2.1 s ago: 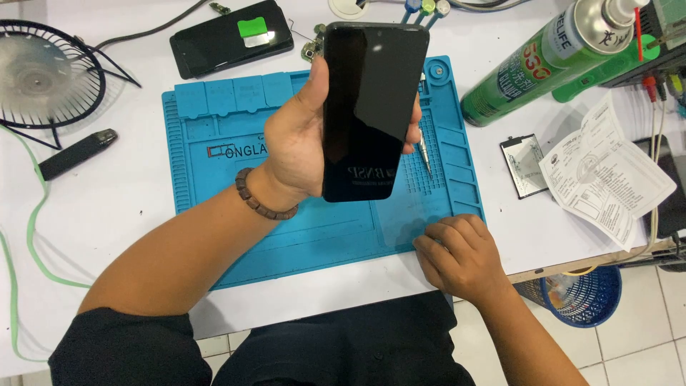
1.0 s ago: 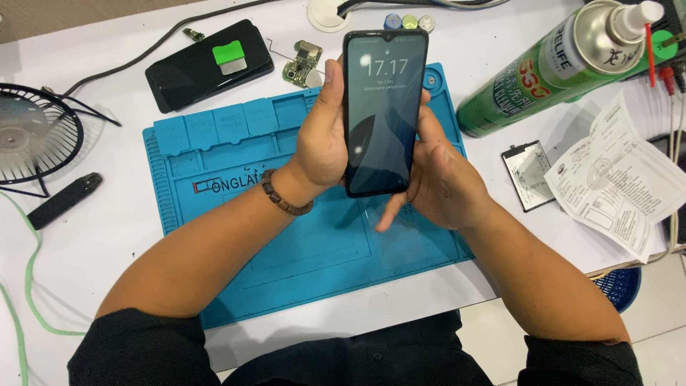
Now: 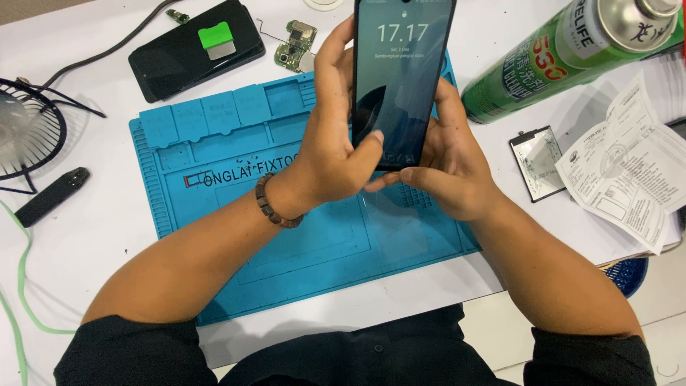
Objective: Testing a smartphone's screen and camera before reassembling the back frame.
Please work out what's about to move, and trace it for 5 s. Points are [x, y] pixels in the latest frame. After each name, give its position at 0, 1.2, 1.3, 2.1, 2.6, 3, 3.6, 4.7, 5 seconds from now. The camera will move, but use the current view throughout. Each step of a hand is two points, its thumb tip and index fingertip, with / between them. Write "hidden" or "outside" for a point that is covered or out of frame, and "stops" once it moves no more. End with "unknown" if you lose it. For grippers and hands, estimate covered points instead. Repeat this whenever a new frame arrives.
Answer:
left hand: [374, 127]/[357, 21] [380, 109]/[359, 30] [372, 120]/[363, 27] [379, 122]/[363, 25] [373, 121]/[363, 28] [369, 116]/[359, 23] stops
right hand: [399, 172]/[409, 76] [394, 153]/[409, 81] [396, 146]/[419, 72] [408, 153]/[419, 73] [418, 144]/[416, 68] [423, 157]/[416, 64] [418, 154]/[418, 65] [413, 148]/[418, 69] [414, 148]/[419, 68]

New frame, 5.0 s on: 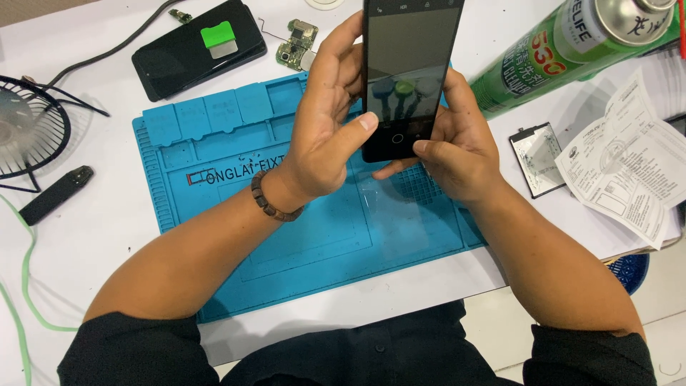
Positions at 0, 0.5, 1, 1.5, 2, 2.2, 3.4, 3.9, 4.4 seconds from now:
black smartphone with working screen: [408, 68] [429, 53] [306, 58] [272, 96] [274, 95] [281, 91] [280, 86] [287, 81] [303, 78]
left hand: [370, 111]/[363, 21] [344, 80]/[384, 41] [192, 107]/[224, 36] [224, 197]/outside [235, 167]/[27, 48] [238, 157]/[63, 49] [254, 146]/[87, 40] [255, 149]/[101, 43] [268, 154]/[140, 29]
right hand: [414, 144]/[418, 66] [425, 144]/[437, 59] [346, 171]/[340, 57] [329, 216]/[316, 119] [330, 210]/[320, 121] [329, 201]/[321, 109] [328, 196]/[315, 100] [346, 183]/[323, 78] [358, 166]/[326, 60]

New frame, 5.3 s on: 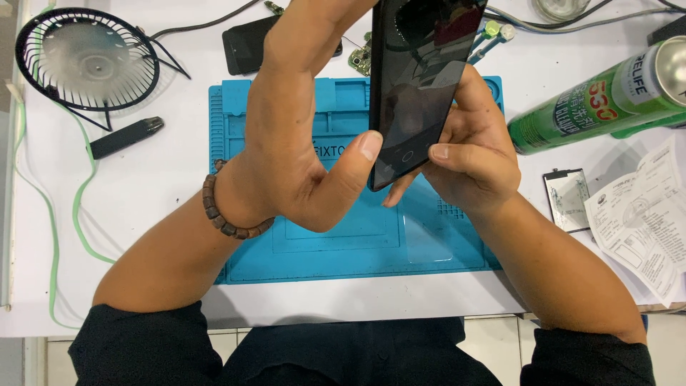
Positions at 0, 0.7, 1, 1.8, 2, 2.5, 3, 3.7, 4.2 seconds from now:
black smartphone with working screen: [422, 73] [415, 68] [414, 70] [409, 70] [405, 71] [409, 68] stops
left hand: [370, 128]/[343, 5] [357, 118]/outside [353, 115]/outside [350, 114]/outside [349, 116]/outside [358, 113]/[315, 2] [366, 117]/[329, 7] [366, 118]/[323, 6] [365, 116]/[330, 0]
right hand: [434, 153]/[421, 76] [425, 157]/[427, 78] [421, 161]/[422, 70] [417, 170]/[420, 73] [414, 169]/[421, 73] stops

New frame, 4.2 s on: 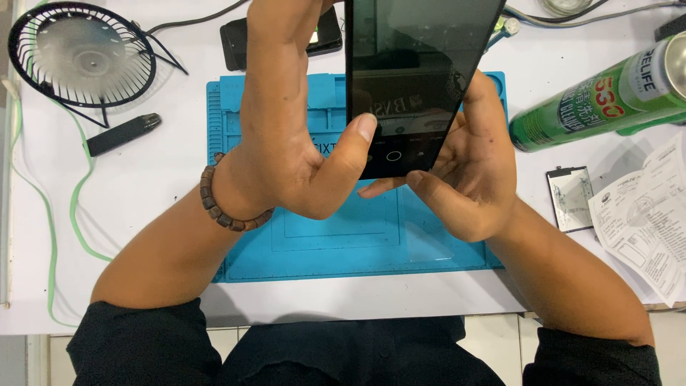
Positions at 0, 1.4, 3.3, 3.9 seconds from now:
black smartphone with working screen: [414, 61] [465, 83] [478, 97] [482, 99]
left hand: [364, 114]/outside [403, 134]/[421, 32] [440, 84]/[458, 24] [437, 101]/[455, 24]
right hand: [409, 170]/[432, 79] [458, 180]/[485, 95] [460, 185]/[479, 111] [461, 185]/[486, 108]

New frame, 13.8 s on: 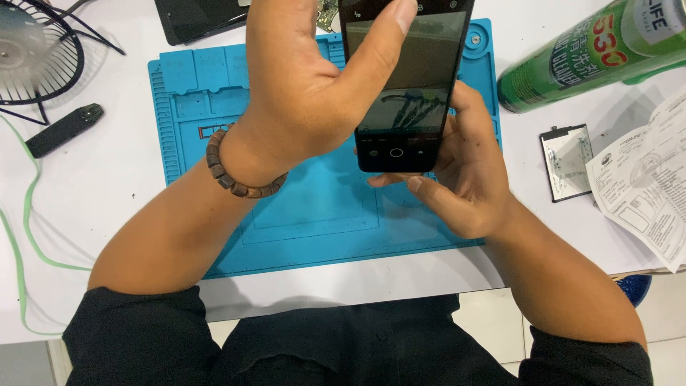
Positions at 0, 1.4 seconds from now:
black smartphone with working screen: [402, 73] [439, 58]
right hand: [407, 179]/[427, 79] [434, 158]/[454, 64]

